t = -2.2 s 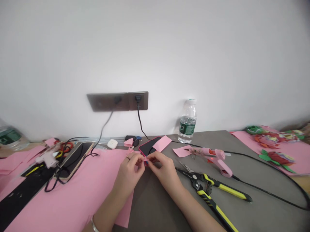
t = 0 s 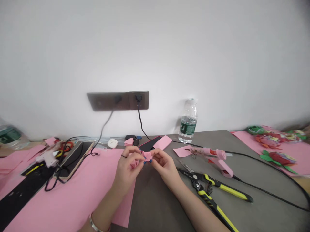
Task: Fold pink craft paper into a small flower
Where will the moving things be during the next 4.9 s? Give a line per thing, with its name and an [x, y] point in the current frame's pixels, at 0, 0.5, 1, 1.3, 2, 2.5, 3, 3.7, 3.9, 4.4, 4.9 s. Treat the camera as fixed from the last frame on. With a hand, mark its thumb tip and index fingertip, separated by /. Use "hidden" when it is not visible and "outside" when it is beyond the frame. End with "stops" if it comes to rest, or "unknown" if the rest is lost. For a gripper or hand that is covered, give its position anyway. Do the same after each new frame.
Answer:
folded pink paper flower piece: [148, 156] [147, 154] [146, 155] [146, 158] [151, 159] [147, 162] [148, 164] [134, 168] [139, 168] [149, 159] [147, 156]
left hand: [142, 159]/[145, 162] [144, 158]/[141, 150] [144, 159]/[143, 153] [142, 156]/[143, 153] [147, 161]/[149, 164] [146, 161]/[146, 170] [145, 160]/[147, 172] [123, 150]/[121, 157] [126, 152]/[125, 155] [144, 165]/[145, 164] [146, 159]/[145, 160]
right hand: [149, 159]/[149, 156] [149, 158]/[149, 157] [149, 157]/[149, 163] [147, 160]/[149, 166] [153, 156]/[152, 162] [150, 158]/[150, 167] [150, 159]/[151, 168] [145, 174]/[133, 165] [146, 169]/[139, 168] [151, 154]/[149, 155] [149, 156]/[147, 155]

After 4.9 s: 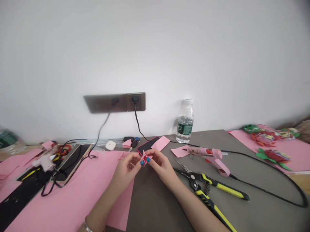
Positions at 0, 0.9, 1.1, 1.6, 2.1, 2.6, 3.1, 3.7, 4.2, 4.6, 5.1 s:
folded pink paper flower piece: [144, 158] [144, 160] [144, 160] [145, 159] [143, 157] [143, 156] [145, 157] [143, 158] [145, 161] [141, 160] [152, 152]
left hand: [143, 160]/[143, 162] [142, 161]/[143, 161] [141, 161]/[141, 161] [140, 158]/[139, 162] [138, 158]/[141, 158] [135, 158]/[138, 160] [136, 159]/[139, 160] [139, 160]/[144, 161] [140, 159]/[140, 155] [142, 159]/[141, 161] [123, 150]/[124, 149]
right hand: [146, 157]/[145, 157] [145, 158]/[145, 157] [145, 158]/[145, 158] [149, 154]/[148, 158] [147, 157]/[146, 157] [150, 156]/[150, 158] [152, 156]/[151, 157] [147, 158]/[143, 158] [146, 159]/[142, 158] [145, 159]/[143, 159] [155, 149]/[153, 150]

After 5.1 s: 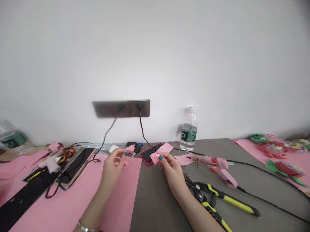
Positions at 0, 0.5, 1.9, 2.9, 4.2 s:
folded pink paper flower piece: [155, 158] [151, 160] [152, 161] [155, 158] [151, 168]
folded pink paper flower piece: [126, 163] [131, 162] [143, 167] [144, 164] [145, 166]
left hand: [127, 155]/[128, 154] [135, 160]/[135, 157] [147, 165]/[146, 163] [147, 166]/[146, 159] [144, 159]/[150, 159]
right hand: [159, 155]/[157, 156] [155, 159]/[154, 158] [155, 158]/[153, 157] [158, 157]/[157, 157] [153, 166]/[151, 167]

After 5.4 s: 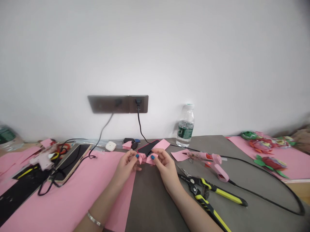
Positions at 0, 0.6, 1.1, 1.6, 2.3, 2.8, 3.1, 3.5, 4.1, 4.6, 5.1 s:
folded pink paper flower piece: [151, 159] [150, 161] [148, 161] [146, 162] [147, 162] [145, 159] [147, 161] [145, 161] [148, 167] [148, 161] [146, 161]
folded pink paper flower piece: [142, 158] [136, 166] [136, 166] [136, 166] [136, 166] hidden hidden hidden hidden hidden hidden
left hand: [140, 154]/[139, 157] [147, 167]/[147, 161] [143, 163]/[145, 160] [144, 165]/[146, 155] [146, 165]/[146, 155] [141, 160]/[139, 166] [143, 159]/[143, 156] [142, 159]/[143, 159] [139, 163]/[147, 165] [146, 164]/[147, 165] [144, 163]/[144, 166]
right hand: [151, 155]/[152, 152] [151, 156]/[154, 161] [152, 155]/[147, 160] [148, 158]/[146, 160] [150, 158]/[147, 163] [147, 160]/[145, 161] [150, 157]/[149, 164] [148, 160]/[148, 157] [149, 157]/[150, 161] [146, 162]/[147, 159] [145, 162]/[144, 158]

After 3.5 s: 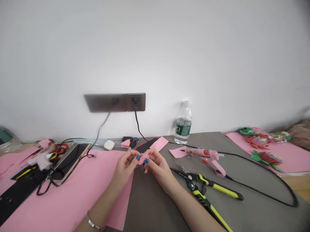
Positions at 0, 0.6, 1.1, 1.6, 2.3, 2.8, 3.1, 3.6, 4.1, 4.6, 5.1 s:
folded pink paper flower piece: [142, 159] [146, 164] [145, 159] [143, 159] [144, 160] [143, 161] [142, 161] [142, 160] [143, 162] [143, 164] [143, 160]
left hand: [140, 157]/[141, 157] [137, 161]/[145, 162] [144, 162]/[145, 163] [142, 161]/[142, 164] [140, 166]/[140, 169] [140, 165]/[139, 168] [139, 164]/[139, 164] [140, 163]/[142, 164] [139, 163]/[142, 163] [139, 163]/[141, 168] [138, 161]/[141, 163]
right hand: [146, 158]/[145, 155] [147, 155]/[148, 159] [144, 159]/[145, 157] [143, 160]/[142, 156] [144, 166]/[143, 154] [144, 163]/[144, 161] [145, 163]/[143, 161] [146, 163]/[142, 161] [146, 161]/[143, 160] [146, 162]/[142, 163] [145, 161]/[143, 160]

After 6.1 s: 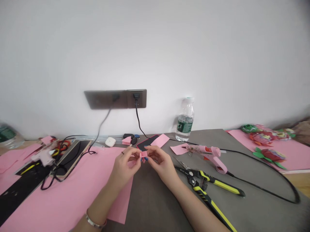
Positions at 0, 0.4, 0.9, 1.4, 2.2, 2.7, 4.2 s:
folded pink paper flower piece: [143, 155] [143, 155] [143, 155] [143, 154] [144, 156] [146, 163] [143, 155]
right hand: [146, 157]/[144, 150] [146, 158]/[143, 155] [146, 158]/[144, 156] [147, 158]/[144, 149] [148, 156]/[145, 152] [147, 155]/[146, 157] [147, 158]/[144, 155]

